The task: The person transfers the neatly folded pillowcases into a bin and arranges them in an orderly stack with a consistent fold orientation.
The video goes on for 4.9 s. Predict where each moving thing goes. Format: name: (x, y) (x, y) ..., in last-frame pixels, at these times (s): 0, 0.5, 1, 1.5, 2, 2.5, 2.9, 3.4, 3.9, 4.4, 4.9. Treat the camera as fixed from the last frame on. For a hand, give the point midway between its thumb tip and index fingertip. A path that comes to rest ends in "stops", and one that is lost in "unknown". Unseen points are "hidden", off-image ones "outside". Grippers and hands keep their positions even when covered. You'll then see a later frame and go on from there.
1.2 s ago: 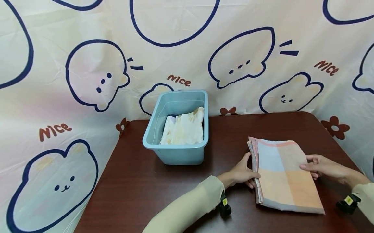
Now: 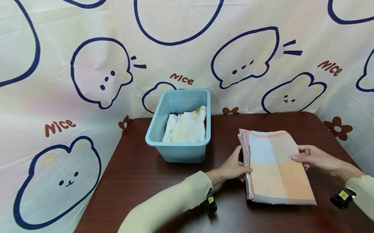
folded pastel plaid pillowcase: (276, 166) (272, 163) (269, 160) (266, 158) (261, 153) (258, 151) (254, 148) (245, 142) (236, 137) (228, 134) (220, 131)
left hand: (245, 155) (241, 153) (238, 150) (237, 146) (232, 140) (227, 137) (223, 134) (212, 128) (207, 125) (201, 122) (194, 119)
right hand: (286, 156) (281, 152) (279, 150) (277, 148) (273, 144) (270, 142) (266, 138) (256, 132) (248, 129) (241, 126) (233, 122)

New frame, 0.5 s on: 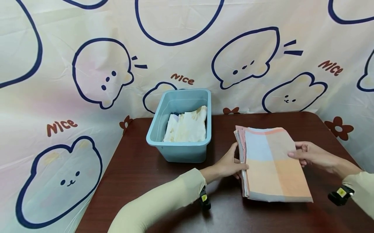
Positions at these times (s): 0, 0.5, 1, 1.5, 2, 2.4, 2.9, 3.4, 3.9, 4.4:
folded pastel plaid pillowcase: (272, 162) (270, 160) (266, 158) (261, 153) (258, 151) (255, 148) (245, 142) (237, 137) (229, 134) (221, 131)
left hand: (242, 152) (239, 150) (237, 146) (232, 140) (228, 137) (223, 134) (213, 128) (208, 125) (202, 122) (195, 119)
right hand: (282, 152) (280, 150) (278, 148) (274, 144) (271, 142) (266, 138) (257, 132) (249, 129) (242, 126) (234, 122)

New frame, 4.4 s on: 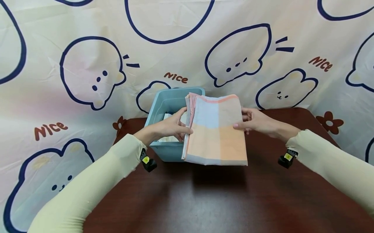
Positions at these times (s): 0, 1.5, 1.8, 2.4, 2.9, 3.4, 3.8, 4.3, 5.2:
folded pastel plaid pillowcase: (216, 129) (192, 119) (187, 116) (182, 110) (177, 107) (176, 109) (176, 111) (177, 113) (176, 115)
left hand: (189, 118) (166, 107) (163, 105) (159, 100) (154, 97) (155, 99) (156, 102) (156, 104) (157, 107)
right hand: (228, 120) (204, 109) (201, 107) (195, 99) (189, 96) (189, 97) (190, 99) (190, 102) (189, 106)

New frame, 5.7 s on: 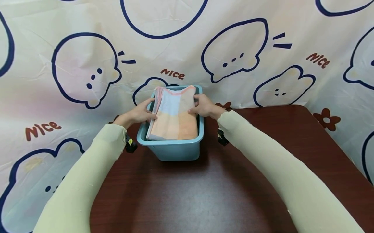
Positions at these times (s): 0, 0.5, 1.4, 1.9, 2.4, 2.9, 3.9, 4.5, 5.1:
folded pastel plaid pillowcase: (174, 115) (174, 115) (174, 116) (174, 116) (175, 119) (177, 126) stops
left hand: (154, 107) (154, 107) (154, 109) (154, 110) (156, 110) (156, 110) (158, 110) (156, 114) (153, 119)
right hand: (185, 108) (186, 109) (186, 109) (185, 107) (185, 106) (184, 105) (188, 104) (195, 106) (200, 115)

